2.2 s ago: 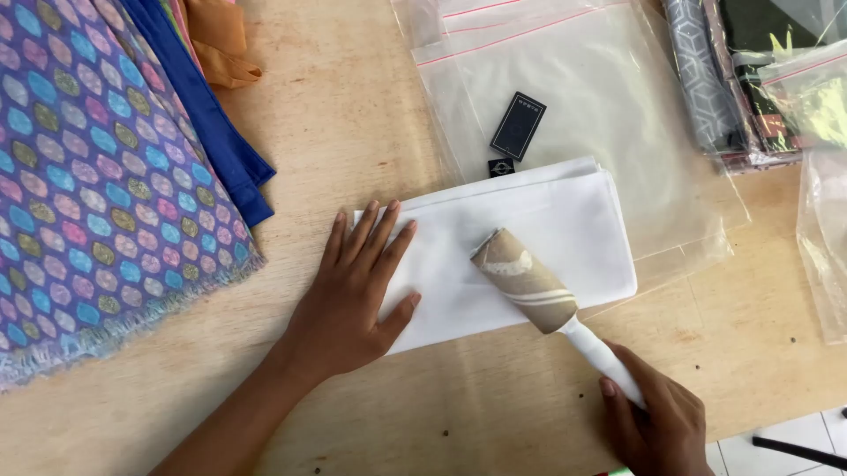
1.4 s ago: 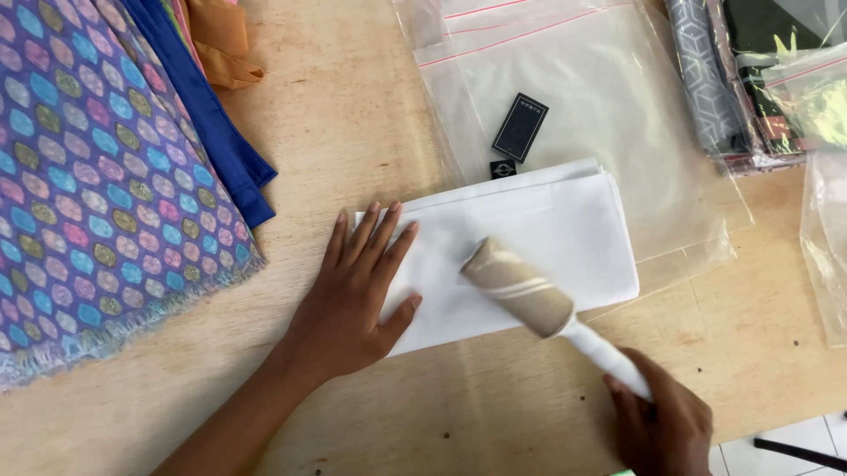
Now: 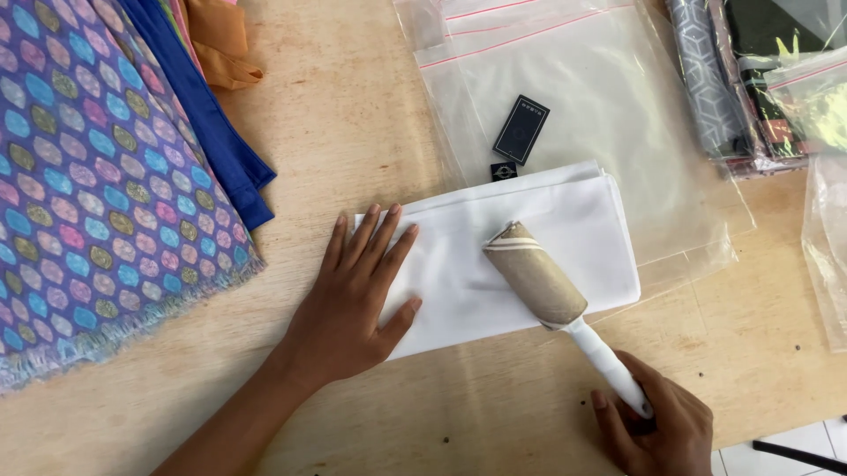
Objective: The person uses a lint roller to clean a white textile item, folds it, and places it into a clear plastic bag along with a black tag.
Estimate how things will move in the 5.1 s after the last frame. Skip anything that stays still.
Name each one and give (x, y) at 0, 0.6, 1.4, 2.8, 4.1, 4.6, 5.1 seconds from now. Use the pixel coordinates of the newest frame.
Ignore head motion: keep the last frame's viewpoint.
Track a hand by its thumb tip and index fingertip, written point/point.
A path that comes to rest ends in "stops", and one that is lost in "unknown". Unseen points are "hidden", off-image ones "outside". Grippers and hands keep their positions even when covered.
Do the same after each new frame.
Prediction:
lint roller with white handle: (549, 294) (560, 286) (577, 274) (633, 258) (599, 274) (563, 286) (547, 290)
right hand: (599, 391)/(615, 356) (624, 380)/(628, 364) (633, 374)/(638, 363) (658, 372)/(654, 377) (638, 387)/(638, 377) (623, 391)/(627, 382) (616, 379)/(623, 367)

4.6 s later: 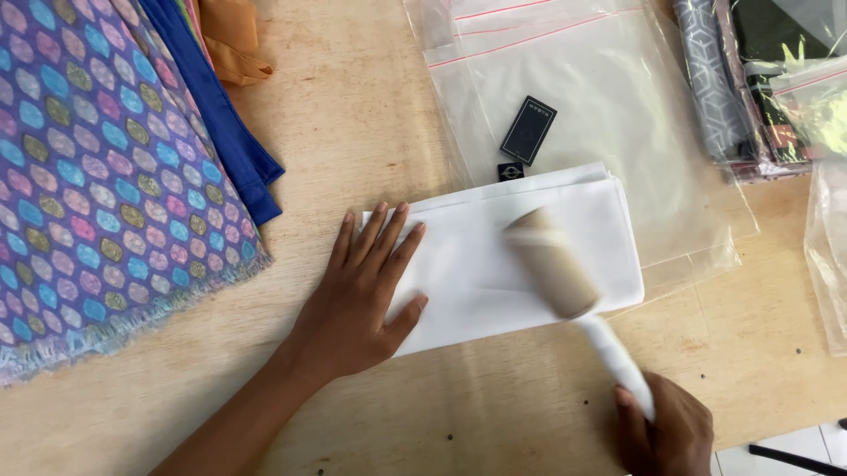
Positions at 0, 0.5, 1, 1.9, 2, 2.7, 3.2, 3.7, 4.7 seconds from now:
lint roller with white handle: (566, 287) (551, 291) (606, 263) (617, 258) (627, 258) (595, 223) (629, 209) (632, 225) (544, 286)
right hand: (625, 392)/(629, 384) (618, 381)/(626, 368) (647, 368)/(650, 377) (654, 369)/(656, 378) (656, 372)/(658, 387) (642, 323)/(646, 327) (664, 320)/(654, 333) (677, 348)/(654, 367) (605, 374)/(619, 391)

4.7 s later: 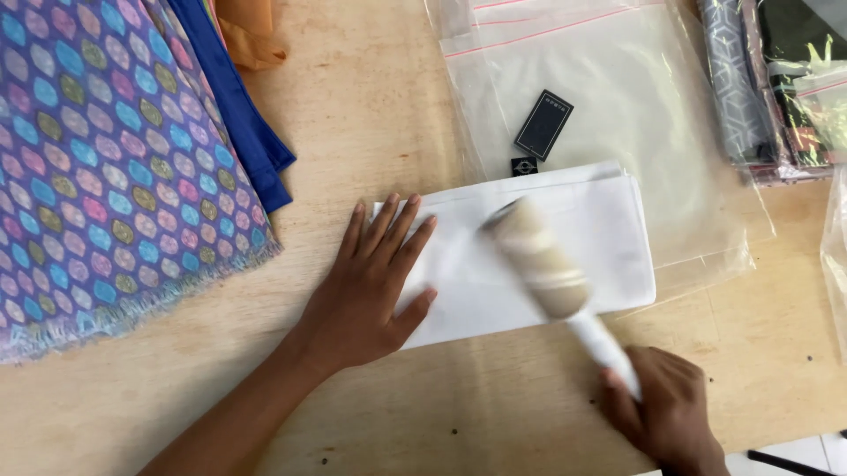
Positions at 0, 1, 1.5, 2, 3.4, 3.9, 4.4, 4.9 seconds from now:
lint roller with white handle: (553, 283) (568, 286) (584, 292) (592, 273) (605, 291) (586, 296) (581, 297) (583, 290)
right hand: (612, 373)/(625, 391) (618, 386)/(649, 419) (637, 390)/(655, 425) (633, 375)/(648, 402) (649, 399)/(656, 423) (640, 403)/(648, 420) (642, 399)/(645, 417) (640, 390)/(646, 411)

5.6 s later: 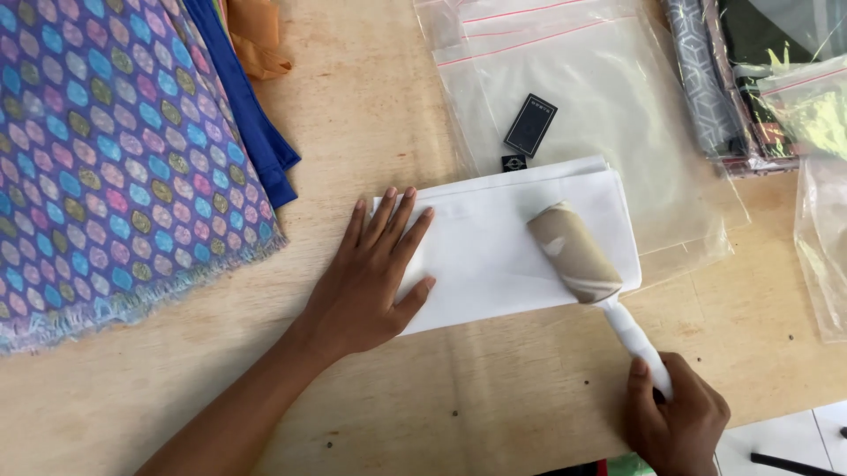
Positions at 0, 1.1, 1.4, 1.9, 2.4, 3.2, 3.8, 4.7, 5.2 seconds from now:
lint roller with white handle: (589, 272) (609, 257) (641, 245) (478, 299) (467, 303) (542, 241) (662, 188) (677, 147) (677, 147)
left hand: (432, 278)/(430, 209) (432, 281)/(431, 212) (426, 270)/(424, 204) (338, 219)/(350, 183) (287, 214)/(312, 190) (403, 249)/(398, 192) (409, 250)/(401, 191) (427, 255)/(396, 221) (422, 235)/(405, 187)
right hand: (645, 361)/(645, 375) (644, 360)/(649, 381) (655, 353)/(659, 363) (557, 382)/(561, 366) (533, 388)/(564, 403) (591, 336)/(600, 339) (684, 284)/(703, 307) (580, 218)/(605, 158) (601, 222)/(600, 190)

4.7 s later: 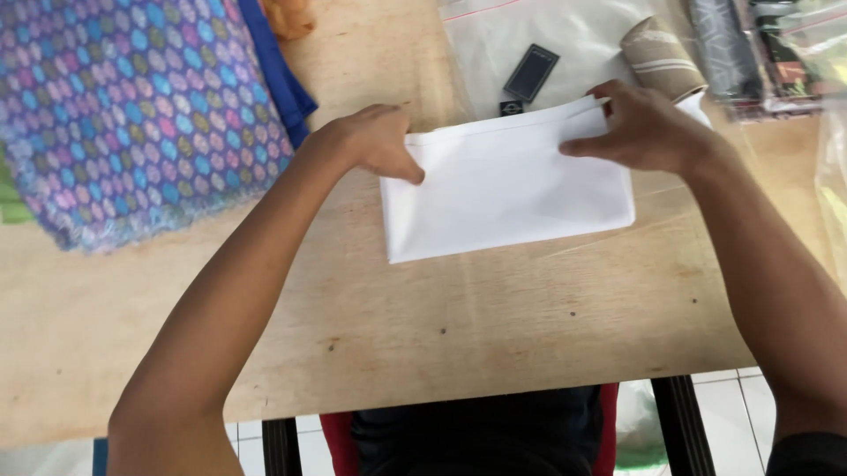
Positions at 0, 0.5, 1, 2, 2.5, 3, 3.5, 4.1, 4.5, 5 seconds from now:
lint roller with white handle: (671, 73) (671, 73) (671, 73) (671, 73) (671, 73) (671, 73) (671, 73) (514, 169) (608, 111) (607, 115)
folded white cloth: (506, 182) (505, 182) (504, 150) (497, 162) (505, 159) stops
black hang tag: (531, 73) (531, 73) (534, 125) (536, 151) (518, 167) (530, 261) stops
left hand: (418, 182)/(394, 156) (409, 156)/(400, 120) (410, 183)/(407, 176) (407, 198)/(413, 162) (384, 177)/(398, 140) (389, 174)/(398, 138) (397, 175)/(405, 123) (418, 196)/(405, 124) stops
right hand: (563, 149)/(596, 96) (581, 149)/(587, 124) (619, 169)/(617, 153) (523, 155)/(526, 102) (521, 183)/(512, 124) (608, 146)/(560, 150) (676, 110)/(717, 98) (552, 230)/(557, 180) (617, 180)/(646, 145) (618, 180)/(648, 145)

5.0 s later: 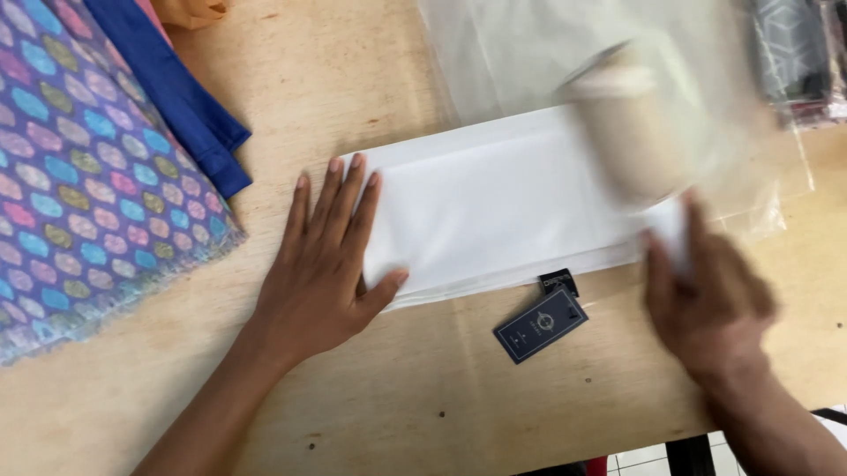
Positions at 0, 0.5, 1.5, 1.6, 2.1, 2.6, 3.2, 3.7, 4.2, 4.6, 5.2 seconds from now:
lint roller with white handle: (643, 156) (653, 146) (702, 136) (728, 123) (690, 128) (683, 134) (454, 190) (476, 227) (489, 298) (494, 270) (476, 292)
left hand: (405, 270)/(376, 177) (408, 277)/(378, 180) (407, 278)/(377, 182) (410, 279)/(380, 183) (406, 284)/(375, 186) (398, 289)/(355, 187) (323, 170)/(291, 193) (349, 178)/(304, 192) (349, 181)/(305, 192) stops
right hand: (651, 235)/(695, 196) (663, 229)/(708, 202) (706, 209)/(742, 198) (737, 204)/(775, 194) (707, 210)/(736, 187) (704, 199)/(735, 182) (505, 227)/(512, 207) (530, 233)/(545, 233) (550, 246)/(569, 262) (568, 217)/(591, 255) (543, 260)/(561, 272)

